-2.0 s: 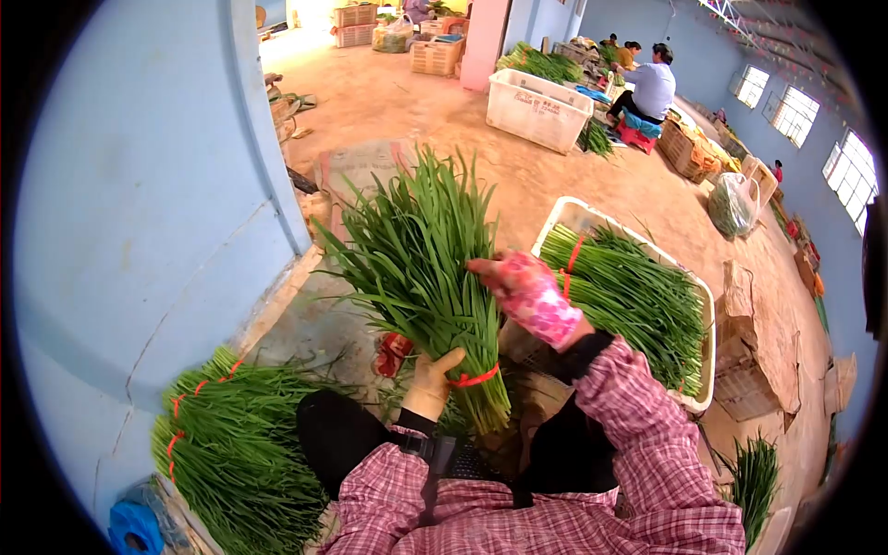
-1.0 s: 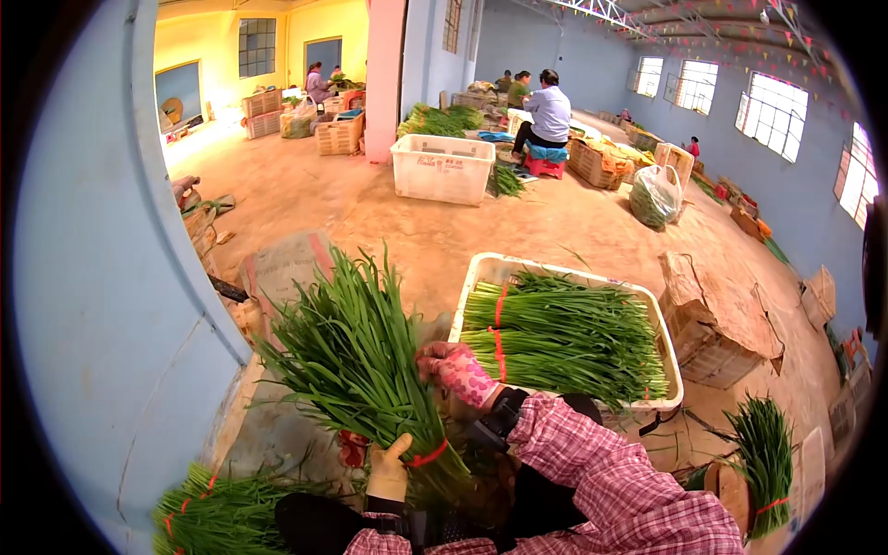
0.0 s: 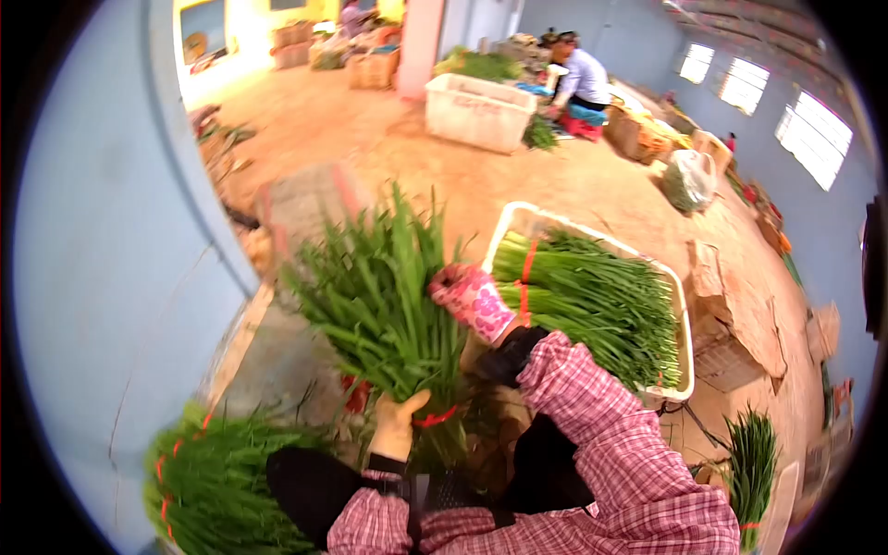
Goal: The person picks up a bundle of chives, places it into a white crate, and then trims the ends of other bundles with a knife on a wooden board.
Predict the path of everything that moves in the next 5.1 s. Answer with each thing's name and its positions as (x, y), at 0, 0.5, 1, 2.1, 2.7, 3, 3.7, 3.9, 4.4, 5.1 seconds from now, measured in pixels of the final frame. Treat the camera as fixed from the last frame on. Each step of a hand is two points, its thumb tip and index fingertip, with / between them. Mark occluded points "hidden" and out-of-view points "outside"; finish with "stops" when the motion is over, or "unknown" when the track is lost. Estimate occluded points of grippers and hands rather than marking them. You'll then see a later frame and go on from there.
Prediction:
bundle of chives with red band: (388, 319) (375, 311) (344, 316) (578, 174) (688, 225) (747, 318) (739, 474) stops
cleaver with black handle: hidden hidden hidden hidden outside outside outside outside outside (730, 553)
left hand: (426, 393)/(416, 370) (400, 394)/(388, 376) (355, 385)/(378, 386) (625, 232)/(609, 255) (681, 217)/(679, 255) (752, 338)/(739, 364) (743, 483)/(721, 498) (744, 498)/(717, 519) (727, 540)/(749, 521) (730, 526)/(736, 525)
right hand: (435, 290)/(436, 289) (459, 354)/(453, 359) (435, 379)/(417, 375) (669, 273)/(637, 282) (759, 478)/(744, 490) (734, 553)/outside outside outside outside outside

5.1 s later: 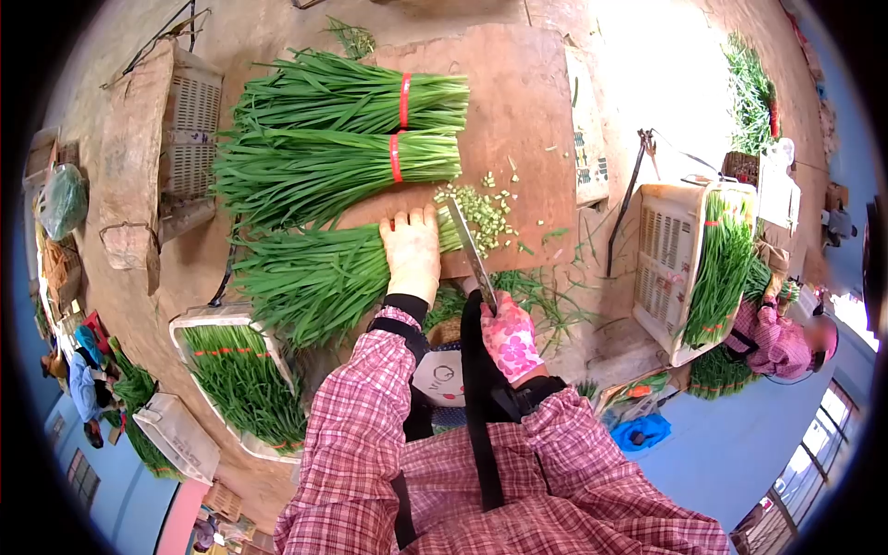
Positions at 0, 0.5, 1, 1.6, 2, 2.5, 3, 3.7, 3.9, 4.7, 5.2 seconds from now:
cleaver with black handle: (470, 250) (465, 237) (447, 216) (486, 211) (522, 192) (508, 177) stops
left hand: (423, 239)/(425, 208) (427, 234)/(428, 210) (430, 242)/(432, 209) (435, 261)/(433, 210) (436, 271)/(425, 206) (423, 271)/(418, 216) (423, 268)/(416, 216) (421, 286)/(403, 236) (420, 286)/(406, 241) unknown
right hand: (484, 308)/(493, 304) (476, 296)/(484, 302) (459, 272)/(461, 275) (501, 263)/(504, 265) (530, 240)/(538, 231) (477, 224)/(466, 211) (467, 219)/(463, 213) (450, 226)/(451, 220) (451, 224)/(447, 222) (624, 343)/(627, 345) (438, 225)/(451, 220)

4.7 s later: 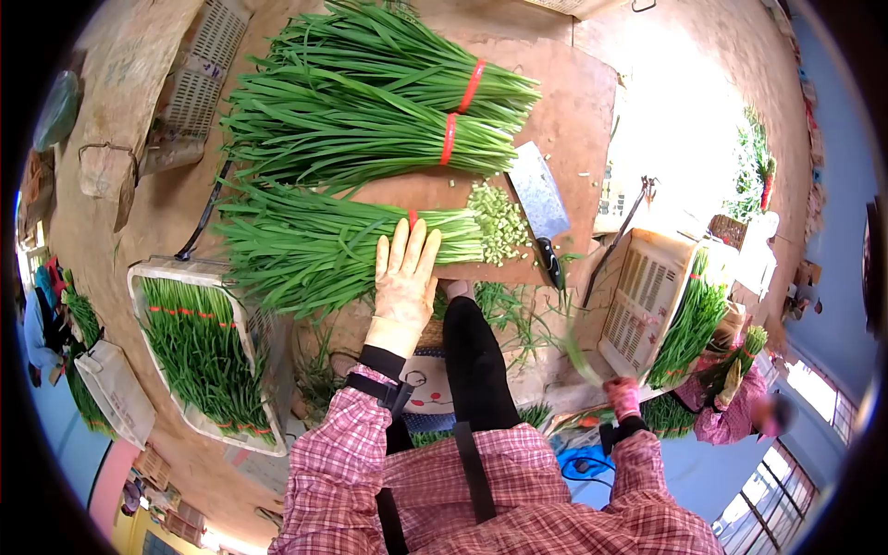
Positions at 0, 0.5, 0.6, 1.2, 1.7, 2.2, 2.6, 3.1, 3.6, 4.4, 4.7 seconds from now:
bundle of chives with red band: (341, 244) (341, 244) (341, 244) (341, 244) (341, 244) (323, 245) (313, 251) (325, 243) (320, 230) (304, 239) (299, 233)
right hand: (606, 372)/(608, 374) (469, 223)/(480, 222) (470, 223)/(479, 221) (470, 229)/(476, 226) (578, 336)/(583, 312) (421, 283)/(417, 220) (400, 314)/(404, 267) (410, 273)/(413, 259) (418, 255)/(422, 250) (403, 237)/(417, 251) (412, 234)/(414, 225)

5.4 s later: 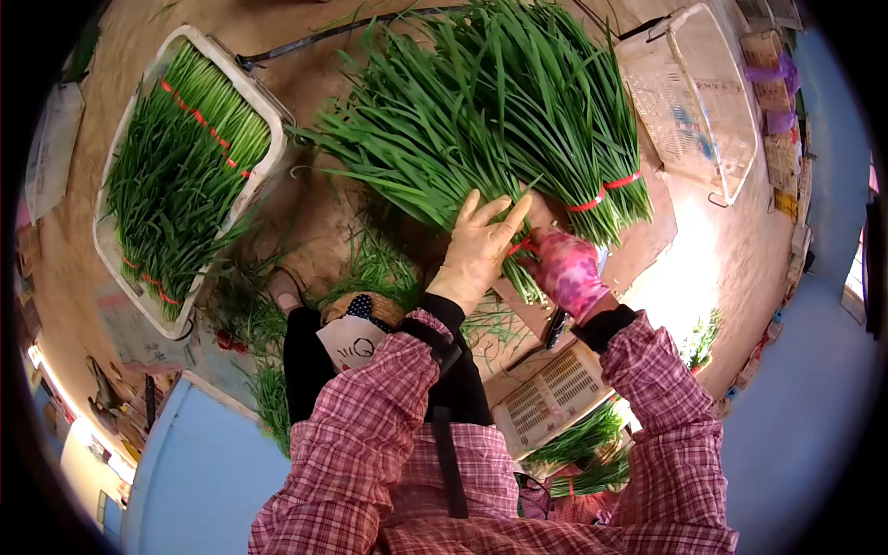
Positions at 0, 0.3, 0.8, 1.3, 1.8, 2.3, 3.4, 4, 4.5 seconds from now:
bundle of chives with red band: (433, 166) (431, 171) (422, 159) (422, 148) (446, 195) (359, 254) (324, 273) (96, 286) (127, 265)
left hand: (507, 239)/(532, 196) (506, 240)/(528, 194) (503, 240)/(528, 198) (503, 247)/(528, 200) (415, 282)/(438, 260) (370, 346)/(374, 315) (352, 386)/(361, 343) (112, 317)/(117, 297) (134, 288)/(142, 278)
right hand: (531, 250)/(534, 251) (531, 251)/(532, 245) (524, 253)/(529, 250) (497, 261)/(524, 202) (491, 310)/(485, 289) (409, 333)/(399, 312) (475, 334)/(474, 319) (281, 385)/(283, 378) (213, 380)/(219, 375)

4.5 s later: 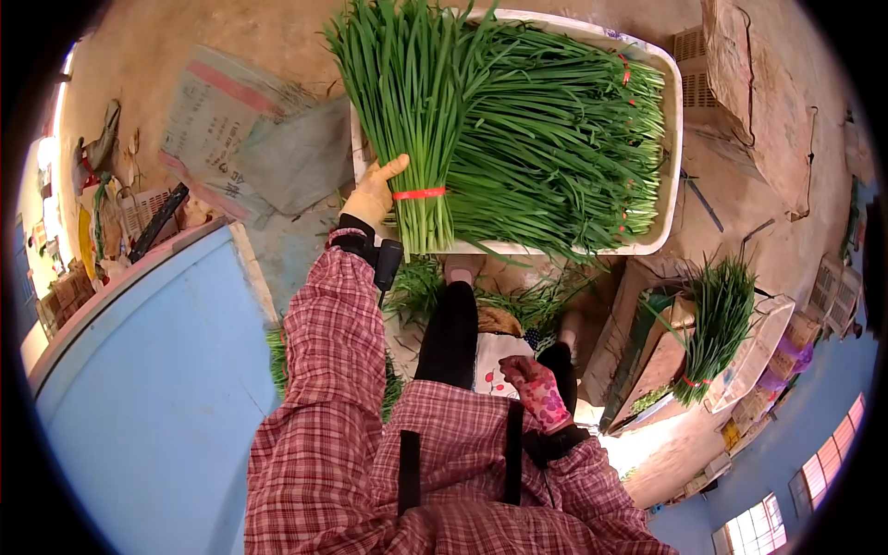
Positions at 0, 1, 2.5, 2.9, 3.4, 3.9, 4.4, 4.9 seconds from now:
bundle of chives with red band: (411, 122) (420, 115) (432, 118) (426, 130) (431, 123) (432, 123) (425, 123) (421, 124)
left hand: (402, 156)/(401, 149) (411, 182)/(404, 168) (404, 168)/(409, 172) (421, 201)/(413, 179) (402, 232)/(392, 221) (412, 253)/(409, 247) (401, 286)/(402, 283) (413, 249)/(409, 245)
right hand: (509, 368)/(502, 361) (492, 326)/(486, 321) (437, 231)/(464, 209) (440, 233)/(452, 211) (461, 235)/(467, 212) (453, 236)/(464, 221) (462, 227)/(466, 218) (443, 234)/(436, 220)

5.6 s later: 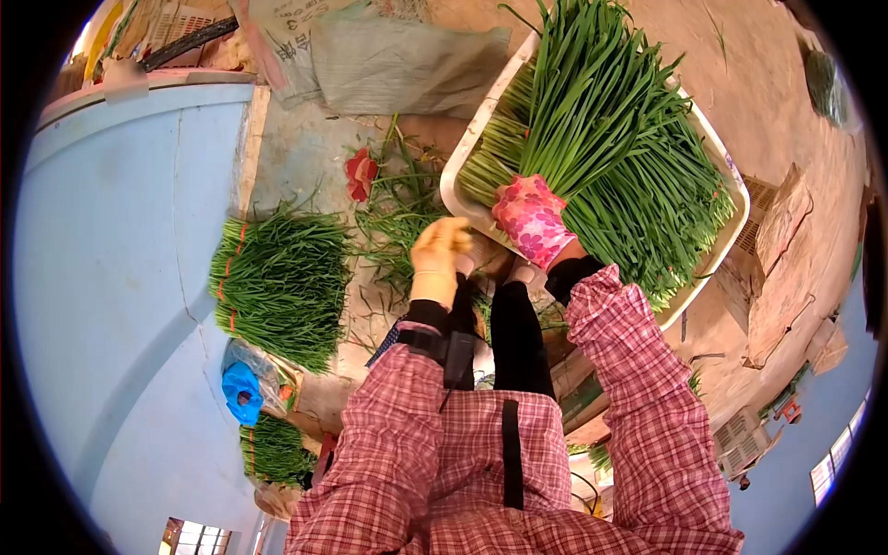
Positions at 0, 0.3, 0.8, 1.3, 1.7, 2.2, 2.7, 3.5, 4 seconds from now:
bundle of chives with red band: (576, 118) (579, 115) (584, 117) (593, 117) (629, 156) (760, 291) (739, 169) (649, 103) (643, 121)
left hand: (460, 223)/(469, 228) (471, 251)/(469, 244) (537, 193)/(515, 160) (576, 147)/(539, 134) (597, 188)/(567, 167) (711, 324)/(763, 232) (673, 136)/(725, 102) (630, 106)/(635, 59) (631, 103)/(622, 80)
right hand: (504, 218)/(506, 216) (507, 220)/(506, 216) (530, 227)/(546, 217) (533, 235)/(542, 222) (605, 280)/(593, 252) (705, 328)/(698, 296) (662, 179)/(652, 161) (638, 117)/(658, 84) (624, 133)/(642, 101)

